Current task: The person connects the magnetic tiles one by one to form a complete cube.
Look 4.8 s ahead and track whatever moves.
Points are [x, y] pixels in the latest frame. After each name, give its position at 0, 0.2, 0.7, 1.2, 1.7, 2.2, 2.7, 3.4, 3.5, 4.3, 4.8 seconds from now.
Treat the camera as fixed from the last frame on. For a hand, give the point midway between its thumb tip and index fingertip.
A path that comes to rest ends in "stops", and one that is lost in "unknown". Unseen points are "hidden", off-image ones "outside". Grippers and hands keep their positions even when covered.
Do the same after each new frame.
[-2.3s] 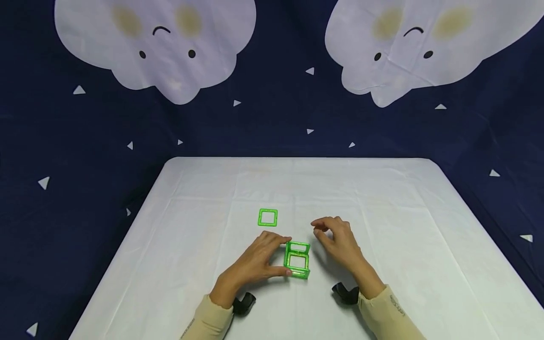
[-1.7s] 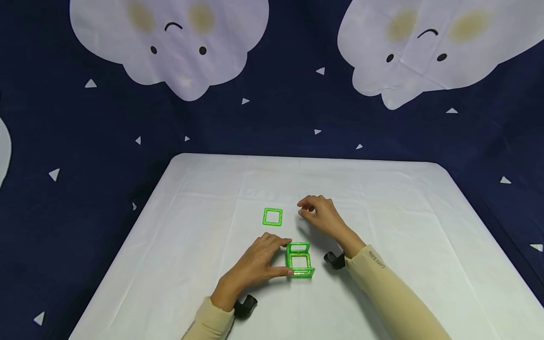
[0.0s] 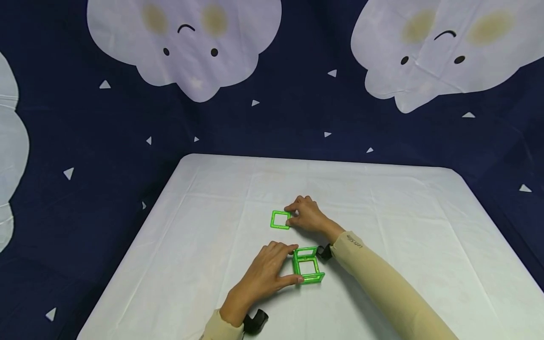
green square magnetic tile: [280, 220] [281, 220] [283, 218] [285, 216] [299, 212] [318, 226] [323, 239] [328, 254] [327, 255] [323, 259] [322, 260]
right hand: [285, 217] [286, 217] [289, 215] [293, 213] [308, 213] [327, 229] [332, 244] [335, 259] [335, 261] stops

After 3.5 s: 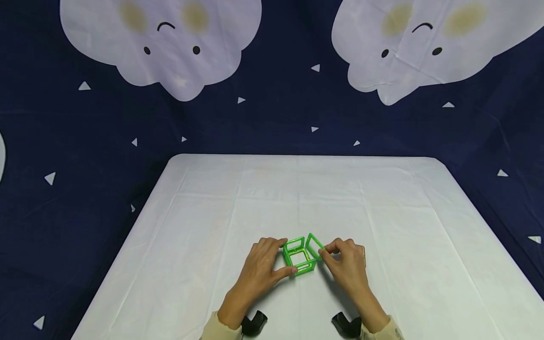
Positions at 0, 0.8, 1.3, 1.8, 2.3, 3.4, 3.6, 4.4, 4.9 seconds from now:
orange square magnetic tile: hidden [355, 255] [355, 255] [355, 255] [355, 255] [355, 253] [355, 254] [354, 254] [349, 244]
right hand: [323, 253] [320, 258] [319, 254] [335, 250] [359, 254] [363, 255] [362, 255] [362, 256] [357, 247]

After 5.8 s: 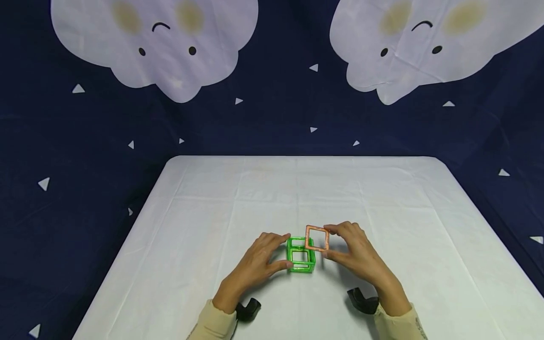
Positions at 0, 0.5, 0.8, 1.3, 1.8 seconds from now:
orange square magnetic tile: [317, 239] [306, 243] [303, 244] [301, 247] [301, 250]
right hand: [325, 242] [314, 246] [311, 248] stops

